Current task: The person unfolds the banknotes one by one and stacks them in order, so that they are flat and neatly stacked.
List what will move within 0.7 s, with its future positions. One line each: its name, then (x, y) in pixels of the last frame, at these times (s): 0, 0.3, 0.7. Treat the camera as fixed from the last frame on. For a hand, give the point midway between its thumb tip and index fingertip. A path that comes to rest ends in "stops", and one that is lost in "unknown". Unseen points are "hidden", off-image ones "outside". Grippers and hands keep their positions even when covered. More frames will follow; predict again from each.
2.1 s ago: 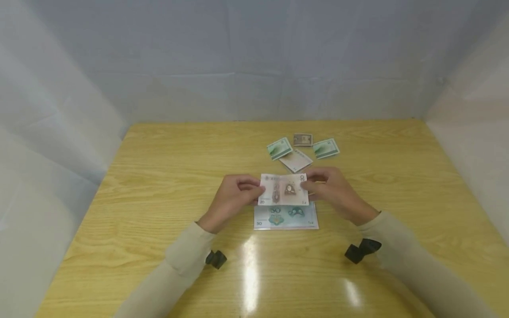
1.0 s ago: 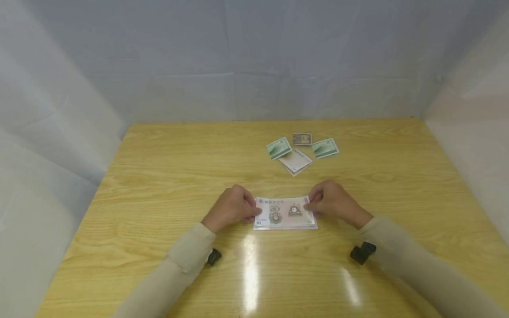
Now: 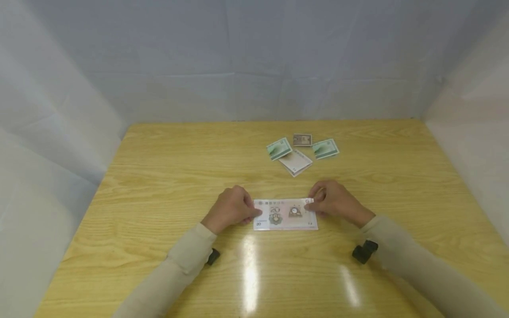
left hand: (250, 214) (250, 209) (251, 200)
right hand: (301, 201) (304, 184) (305, 169)

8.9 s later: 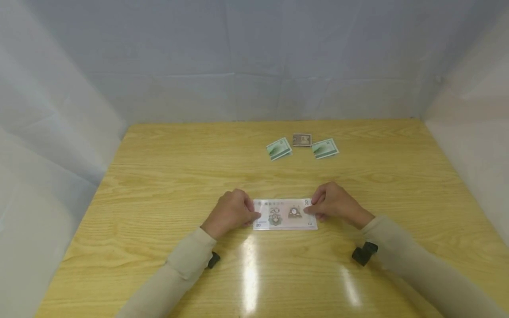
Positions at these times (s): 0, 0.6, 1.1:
left hand: (249, 215) (249, 207) (250, 196)
right hand: (302, 206) (305, 192) (325, 155)

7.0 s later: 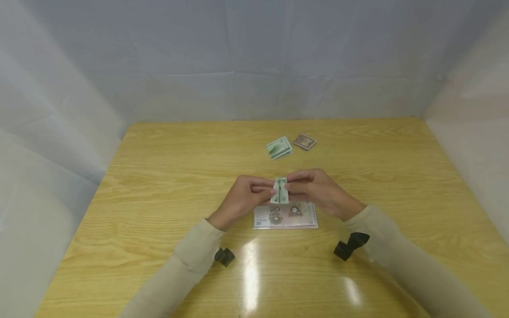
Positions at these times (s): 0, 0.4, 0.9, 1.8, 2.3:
small green banknote: (280, 191) (284, 195) (286, 207) (285, 213) (285, 213)
left hand: (269, 188) (262, 193) (256, 204) (252, 214) (254, 211)
right hand: (278, 183) (290, 186) (298, 197) (299, 204) (297, 192)

